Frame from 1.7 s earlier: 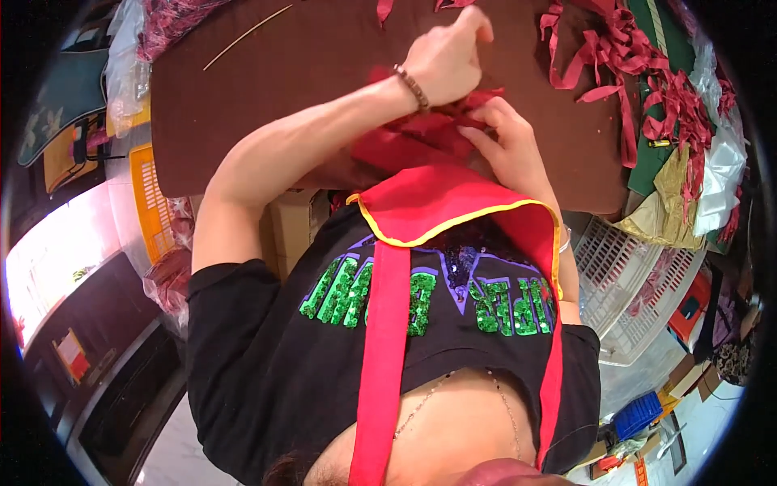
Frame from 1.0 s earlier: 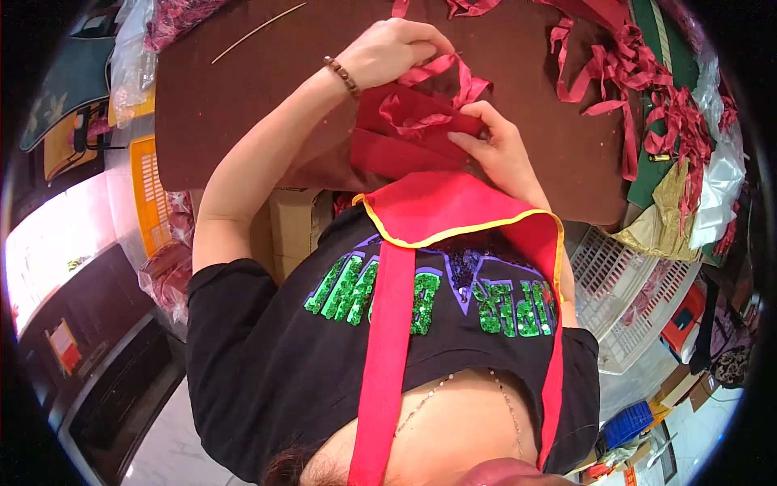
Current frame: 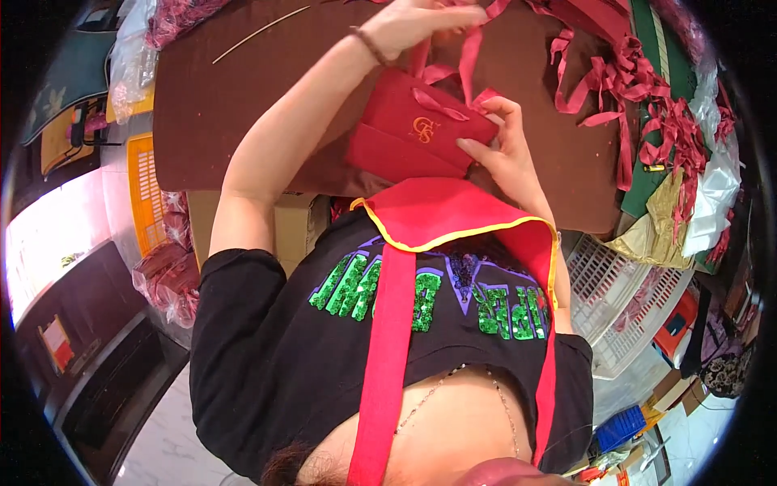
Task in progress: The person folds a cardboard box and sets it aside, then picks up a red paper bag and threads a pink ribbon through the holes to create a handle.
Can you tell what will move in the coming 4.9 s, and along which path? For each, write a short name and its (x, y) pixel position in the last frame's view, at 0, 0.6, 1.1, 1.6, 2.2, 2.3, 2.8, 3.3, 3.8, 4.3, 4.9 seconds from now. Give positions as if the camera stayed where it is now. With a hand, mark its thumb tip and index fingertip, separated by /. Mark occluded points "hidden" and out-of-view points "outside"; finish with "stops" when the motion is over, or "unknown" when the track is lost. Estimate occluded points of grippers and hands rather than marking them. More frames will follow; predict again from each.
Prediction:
red paper bag with gold logo: (419, 129) (425, 119) (223, 80) (230, 59) (253, 76) stops
pink ribbon: (469, 58) (461, 60) (235, 51) (272, 9) (263, 22) stops
stack of flat red paper bags: hidden outside outside outside outside outside outside outside outside (480, 122) (485, 134)
pink ribbon: hidden hidden hidden hidden (503, 3) (503, 3) (503, 3) (503, 3) (503, 3) (527, 5) (379, 33)
left hand: (467, 2)/(469, 0) (401, 130)/(410, 68) (235, 117)/(242, 75) (252, 77)/(265, 38) outside outside outside outside outside (516, 11)/outside (340, 57)/(355, 43)
right hand: (462, 142)/(482, 105) (477, 106)/(495, 84) (476, 111)/(477, 95) (470, 120)/(470, 108) (504, 115)/(503, 106) (501, 117)/(501, 108) (498, 111)/(496, 101) (498, 113)/(498, 103) (522, 107)/(534, 86) (502, 147)/(529, 123) (515, 123)/(539, 100)

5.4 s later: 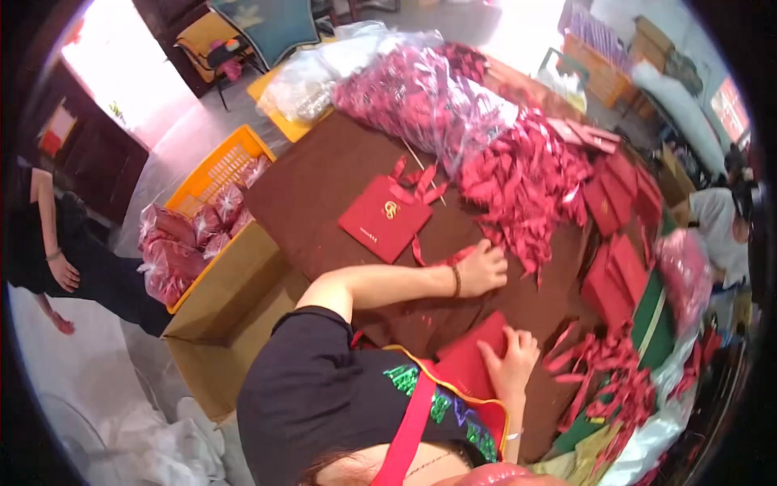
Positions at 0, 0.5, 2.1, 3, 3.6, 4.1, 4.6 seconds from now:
stack of flat red paper bags: (474, 358) (477, 354) (502, 311) stops
pink ribbon: (439, 259) (406, 259) (423, 286) stops
left hand: (497, 283)/(496, 277) (486, 274)/(488, 271) (486, 324)/(485, 321) (484, 329)/(484, 328) (482, 319)/(483, 317) (483, 323)/(491, 311) (486, 325)/(487, 321)
right hand: (484, 344)/(508, 328) (494, 336)/(509, 325) (498, 334)/(491, 324) stops

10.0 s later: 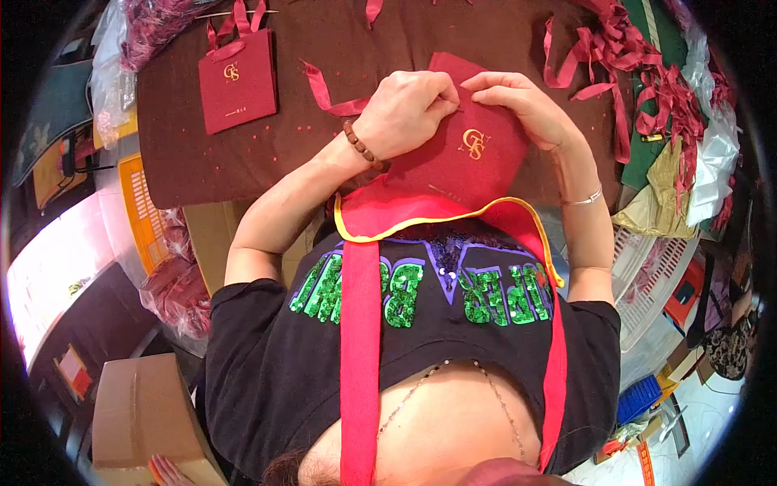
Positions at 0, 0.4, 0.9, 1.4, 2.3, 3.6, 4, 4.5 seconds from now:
red paper bag with gold logo: (463, 146) (462, 146) (461, 146) (462, 147) (459, 147) (441, 146) stops
pink ribbon: (338, 108) (333, 109) (338, 105) (343, 101) (319, 69) (431, 86) (426, 89) (412, 95)
left hand: (450, 103)/(447, 102) (439, 93)/(438, 92) (439, 102)/(441, 97) (437, 109)/(443, 104) (437, 96)/(436, 79) (448, 55)/(447, 60) (419, 45)/(420, 45) (412, 85)/(410, 88)
right hand: (477, 95)/(457, 92) (476, 96)/(455, 92) (469, 101)/(451, 92) (471, 101)/(451, 91) (467, 102)/(457, 91) (445, 115)/(443, 107) (452, 109)/(455, 104) (497, 129)/(497, 108)

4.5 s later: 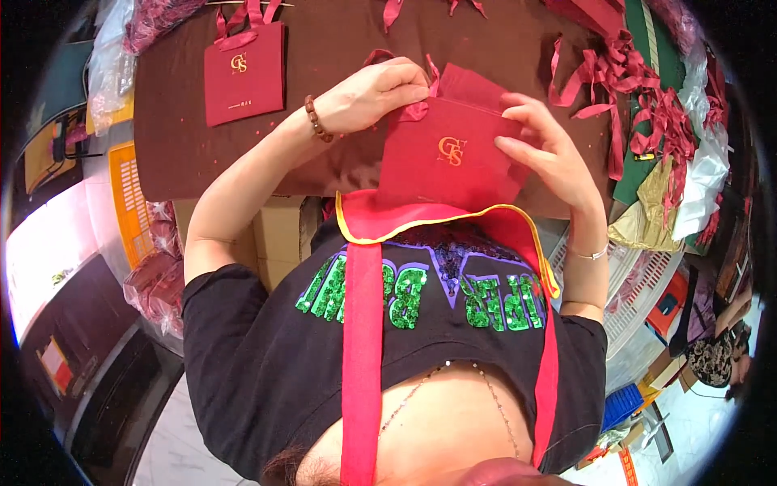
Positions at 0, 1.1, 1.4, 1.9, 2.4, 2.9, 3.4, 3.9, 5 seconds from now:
red paper bag with gold logo: (449, 153) (433, 150) (436, 154) (444, 164) (442, 160) (443, 161) (449, 168) (456, 165) (424, 153)
pink ribbon: (420, 102) (436, 72) (434, 83) (424, 88) (409, 75) (412, 81) (419, 81) (420, 57) (431, 135)
left hand: (422, 93)/(419, 95) (427, 69)/(437, 73) (432, 127)/(432, 116) (446, 153)/(456, 146) (447, 128)/(451, 122) (458, 120)/(457, 115) (456, 122)/(459, 121) (473, 121)/(471, 119) (457, 109)/(475, 73)
right hand: (502, 142)/(502, 122) (479, 128)/(480, 113) (476, 128)/(478, 115) (476, 131)/(476, 119) (475, 131)/(478, 121) (476, 132)/(476, 121) (479, 132)/(479, 121) (487, 128)/(484, 114) (468, 137)/(475, 124)

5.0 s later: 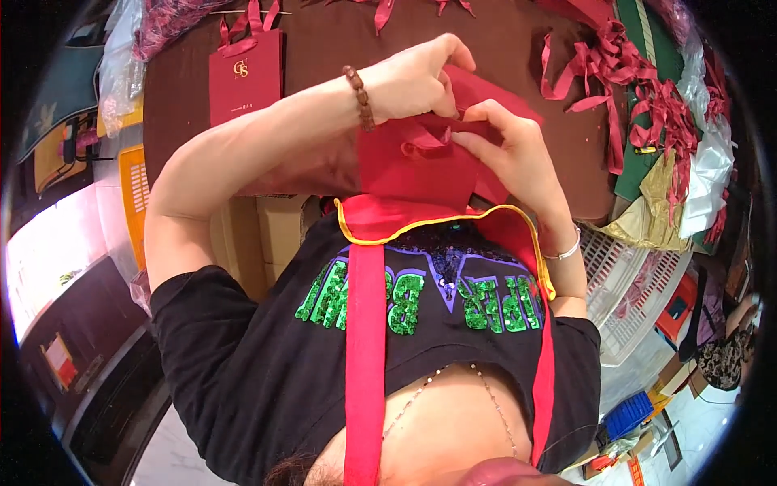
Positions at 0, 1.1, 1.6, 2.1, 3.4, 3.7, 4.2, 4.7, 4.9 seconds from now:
red paper bag with gold logo: (419, 156) (411, 139) (408, 146) (406, 145) (485, 104) (442, 140) (428, 128) (420, 137) (409, 143)
pink ribbon: (425, 137) (417, 148) (421, 150) (409, 47) (457, 50) (446, 84) (439, 47) (432, 63) (403, 66)
pink ribbon: hidden hidden hidden hidden (378, 7) (378, 7) (378, 7) (344, 1) (226, 24)
left hand: (449, 110)/(466, 74) (389, 75)/(394, 53) (460, 83)/(451, 95) (425, 6)/(433, 24) (448, 70)/(447, 73) (426, 104)/(423, 100) (381, 64)/(380, 58) (303, 11)/(317, 2) (135, 57)/(146, 31)
right hand: (462, 138)/(469, 124) (462, 127)/(465, 112) (450, 135)/(457, 115) (447, 148)/(461, 110) (549, 102)/(564, 83) (458, 118)/(452, 108) (452, 97)/(448, 72) (433, 113)/(438, 90) (417, 111)/(417, 92)

